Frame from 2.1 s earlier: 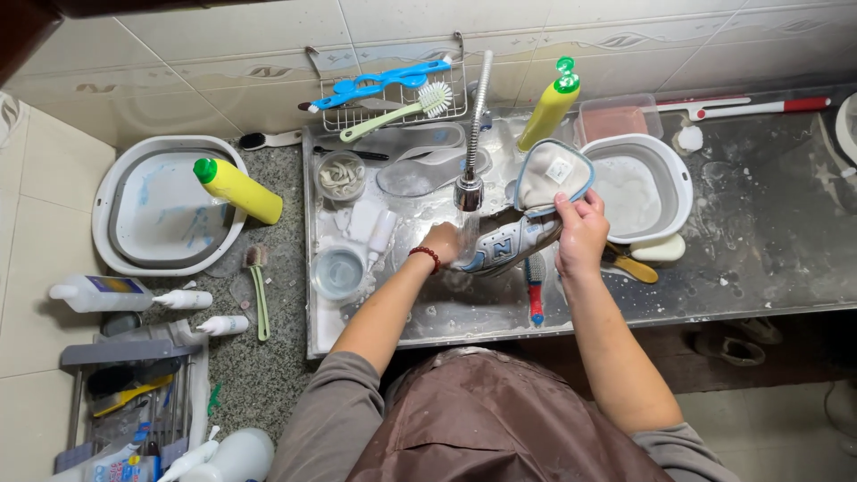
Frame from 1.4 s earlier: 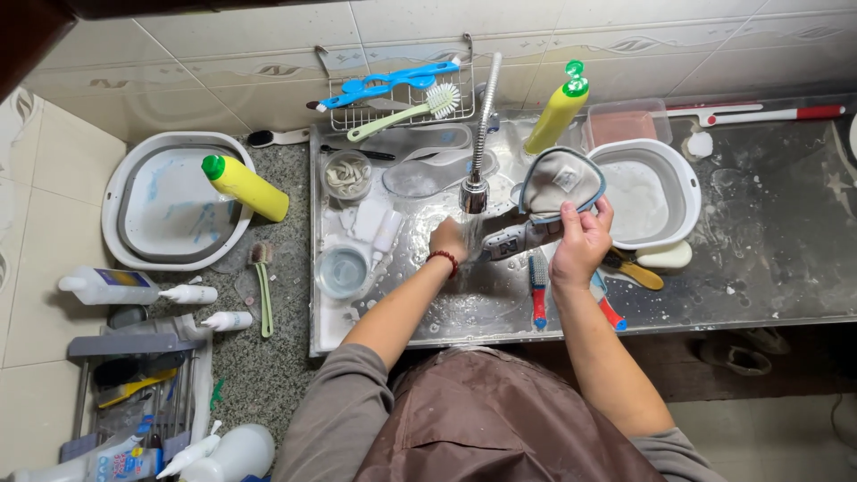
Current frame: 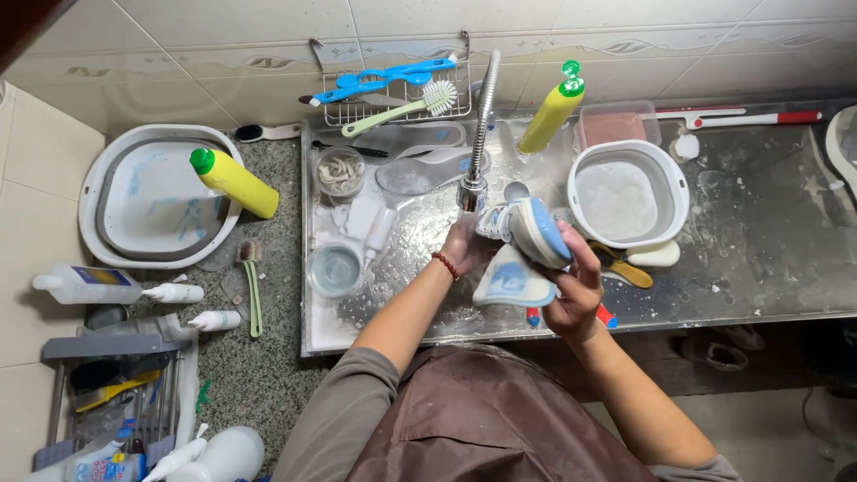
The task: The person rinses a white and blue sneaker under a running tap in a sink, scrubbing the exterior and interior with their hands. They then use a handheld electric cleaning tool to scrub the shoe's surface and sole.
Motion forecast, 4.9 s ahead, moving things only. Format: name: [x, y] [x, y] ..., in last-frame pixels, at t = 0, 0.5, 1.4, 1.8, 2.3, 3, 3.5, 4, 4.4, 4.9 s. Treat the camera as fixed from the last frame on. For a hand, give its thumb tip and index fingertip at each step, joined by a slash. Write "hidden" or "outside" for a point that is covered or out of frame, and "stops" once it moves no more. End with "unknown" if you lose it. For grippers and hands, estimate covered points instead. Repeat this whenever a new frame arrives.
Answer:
white and blue sneaker: [520, 241] [557, 226] [510, 231] [466, 251] [442, 261] [418, 281] [415, 287] [401, 275] [423, 254] [415, 244]
left hand: [479, 214]/[506, 218] [463, 210]/[488, 212] [428, 217]/[447, 221] [437, 230]/[471, 245] [416, 242]/[449, 271] [409, 245]/[432, 269] [414, 249]/[432, 270] [396, 243]/[415, 262] [435, 256]/[405, 232] [432, 238]/[412, 232]
right hand: [540, 266]/[542, 257] [602, 258]/[604, 244] [581, 220]/[568, 215] [524, 203]/[508, 206] [483, 219]/[486, 200] [491, 210]/[461, 208] [465, 214]/[457, 220] [467, 221]/[461, 216] [484, 221]/[478, 211] [478, 220]/[463, 229]

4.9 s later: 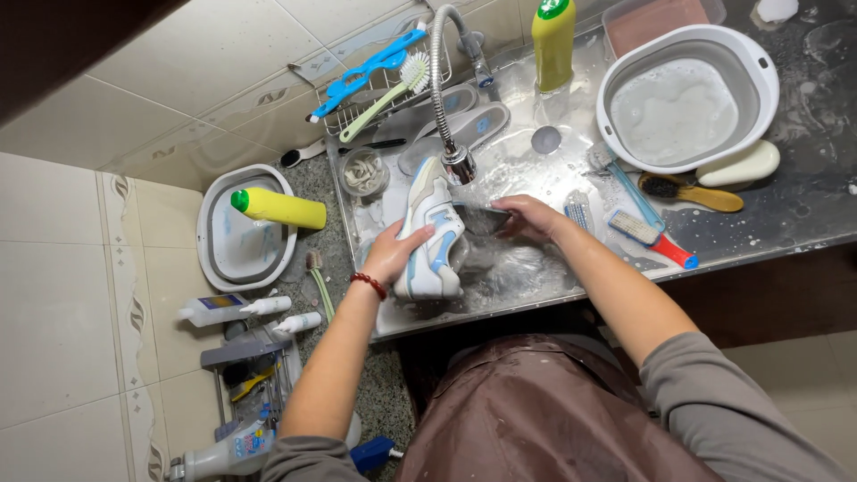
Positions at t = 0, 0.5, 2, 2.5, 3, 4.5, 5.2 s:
white and blue sneaker: [433, 233] [437, 240] [445, 233] [455, 235] [452, 220] [474, 215] [489, 207]
left hand: [432, 230]/[423, 223] [444, 224]/[434, 229] [451, 262]/[412, 227] [461, 249]/[450, 223] [459, 228]/[432, 204] [450, 194]/[482, 189] [454, 194]/[480, 182]
right hand: [502, 194]/[492, 205] [471, 216]/[466, 224] [489, 212]/[481, 200] [470, 219]/[472, 202] [469, 203]/[470, 190] [485, 249]/[478, 232] [461, 216]/[460, 198]

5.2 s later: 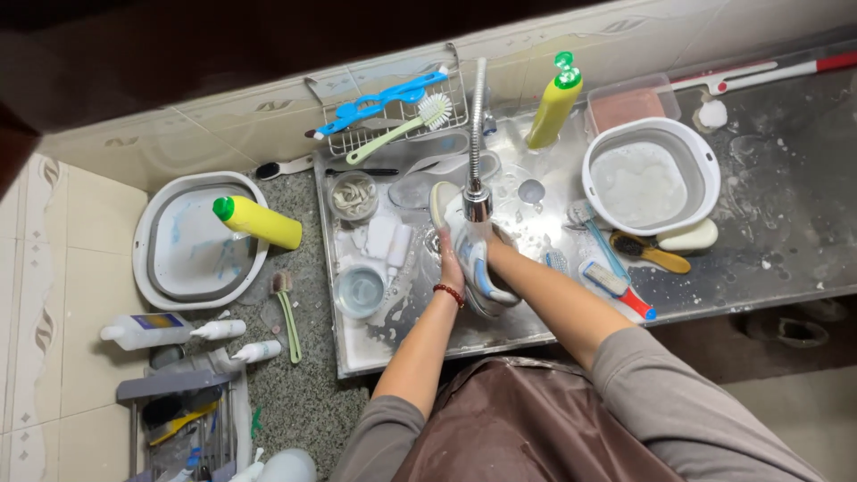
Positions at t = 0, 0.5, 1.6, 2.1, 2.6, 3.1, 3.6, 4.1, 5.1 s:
white and blue sneaker: [469, 248] [474, 252] [465, 247] [450, 252] [467, 237] [458, 230] [451, 226] [448, 238] [432, 183]
chrome tap lever: [487, 126] hidden hidden hidden hidden hidden hidden hidden [508, 129]
left hand: [438, 232]/[457, 223] [443, 229]/[467, 223] [438, 228]/[451, 237] [423, 231]/[447, 222] [440, 221]/[465, 213] [434, 219]/[453, 227] [424, 216]/[442, 227] [424, 226]/[441, 238] [452, 201]/[388, 178]
right hand: [443, 254]/[440, 237] [451, 246]/[451, 245] [463, 265]/[457, 253] [473, 273]/[471, 262] [468, 245]/[463, 235] [470, 267]/[467, 272] [491, 246]/[500, 242] [482, 279]/[489, 286] [522, 179]/[524, 134]

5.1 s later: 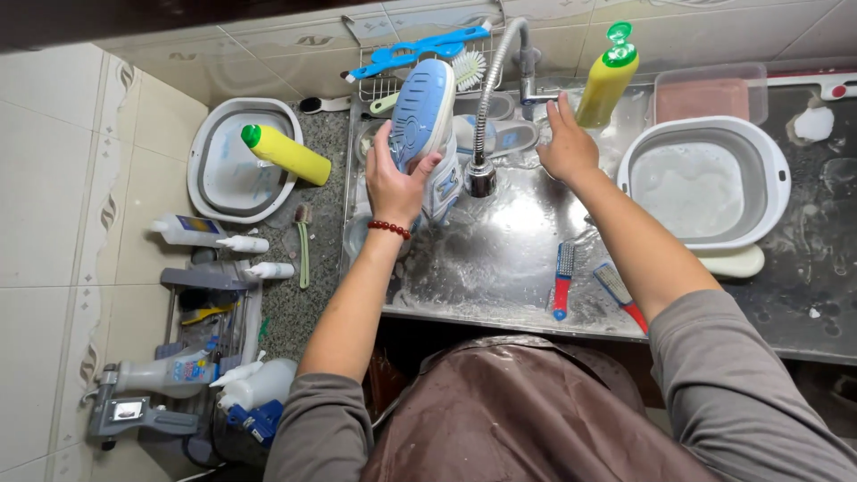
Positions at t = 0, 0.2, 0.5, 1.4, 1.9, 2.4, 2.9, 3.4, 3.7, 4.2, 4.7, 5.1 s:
white and blue sneaker: [426, 134] [452, 122] [487, 99] [449, 206] [417, 213] [395, 218] [391, 273] [425, 295] [449, 286] [472, 279] [468, 272] [459, 285]
left hand: [440, 155]/[386, 123] [454, 148]/[390, 106] [472, 137]/[396, 81] [452, 236]/[399, 179] [439, 235]/[381, 175] [430, 240]/[374, 167] [431, 270]/[387, 212] [446, 307]/[427, 261] [446, 293]/[454, 273] [458, 299]/[465, 278] [478, 271]/[471, 260] [466, 275]/[455, 267]
right hand: [540, 150]/[552, 102] [523, 171]/[540, 126] [500, 213]/[505, 189] [434, 224]/[436, 197] [425, 212]/[421, 203] [428, 213]/[427, 204] [428, 281]/[440, 236] [456, 331]/[446, 294] [497, 328]/[465, 304] [505, 272]/[520, 239] [513, 257]/[511, 256] [580, 243]/[574, 253]

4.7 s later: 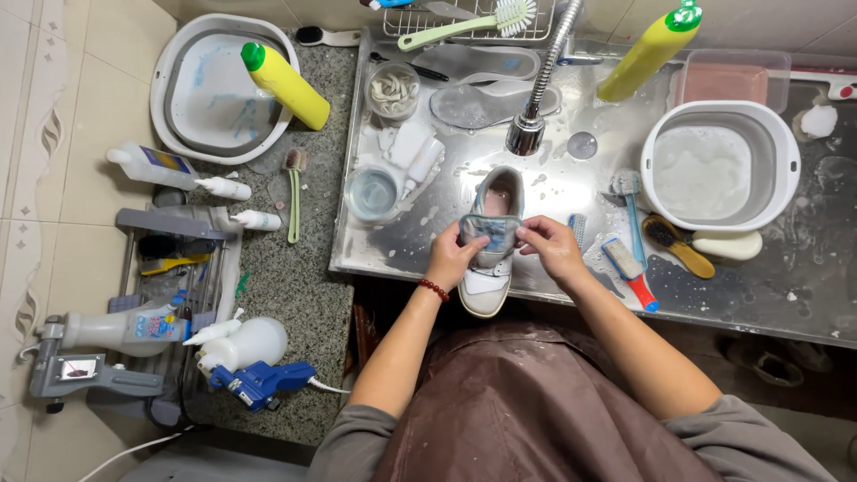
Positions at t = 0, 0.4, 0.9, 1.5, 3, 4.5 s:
white and blue sneaker: [490, 241] [480, 254] [462, 260] [462, 260] [496, 227] [495, 223]
blue electric spray gun with white tank: [257, 370] [257, 370] [260, 367] [276, 378] [576, 306] [569, 301]
left hand: [488, 241]/[480, 228] [474, 244]/[462, 235] [313, 369]/[305, 380] [308, 381]/[292, 380] [501, 225]/[497, 221] [501, 226]/[497, 222]
right hand: [524, 230]/[521, 229] [609, 221]/[601, 231] [534, 232]/[536, 229] [525, 247]/[527, 250] [583, 360]/[583, 329] [577, 355]/[573, 326]

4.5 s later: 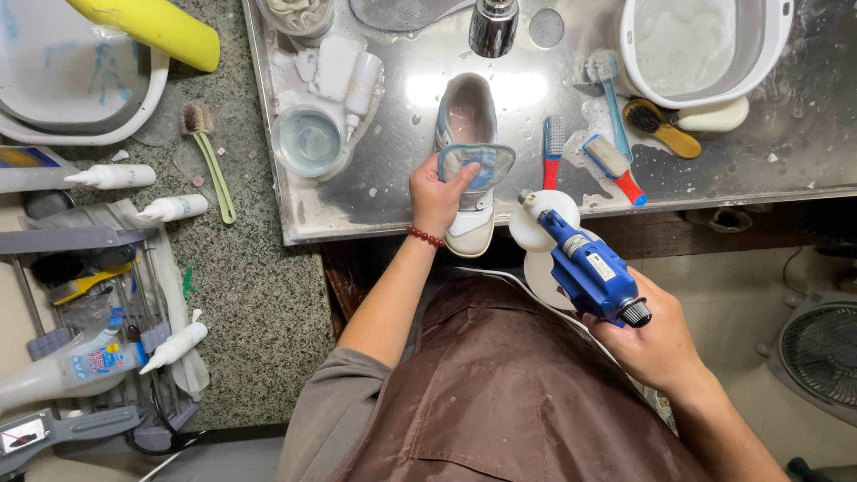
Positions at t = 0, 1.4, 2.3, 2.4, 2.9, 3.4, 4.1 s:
blue electric spray gun with white tank: [581, 264] [598, 262] [575, 270] [572, 275] [571, 279] [564, 274] [565, 274]
left hand: [475, 166]/[469, 160] [456, 173]/[469, 157] [439, 123]/[463, 133] [441, 123]/[465, 133] [443, 123]/[469, 136] [440, 122]/[466, 128] [436, 120]/[468, 133]
right hand: [591, 317]/[584, 286] [598, 317]/[600, 289] [579, 322]/[583, 289] [578, 323]/[581, 288] [580, 324]/[578, 289] [571, 324]/[571, 291] [574, 321]/[572, 293]

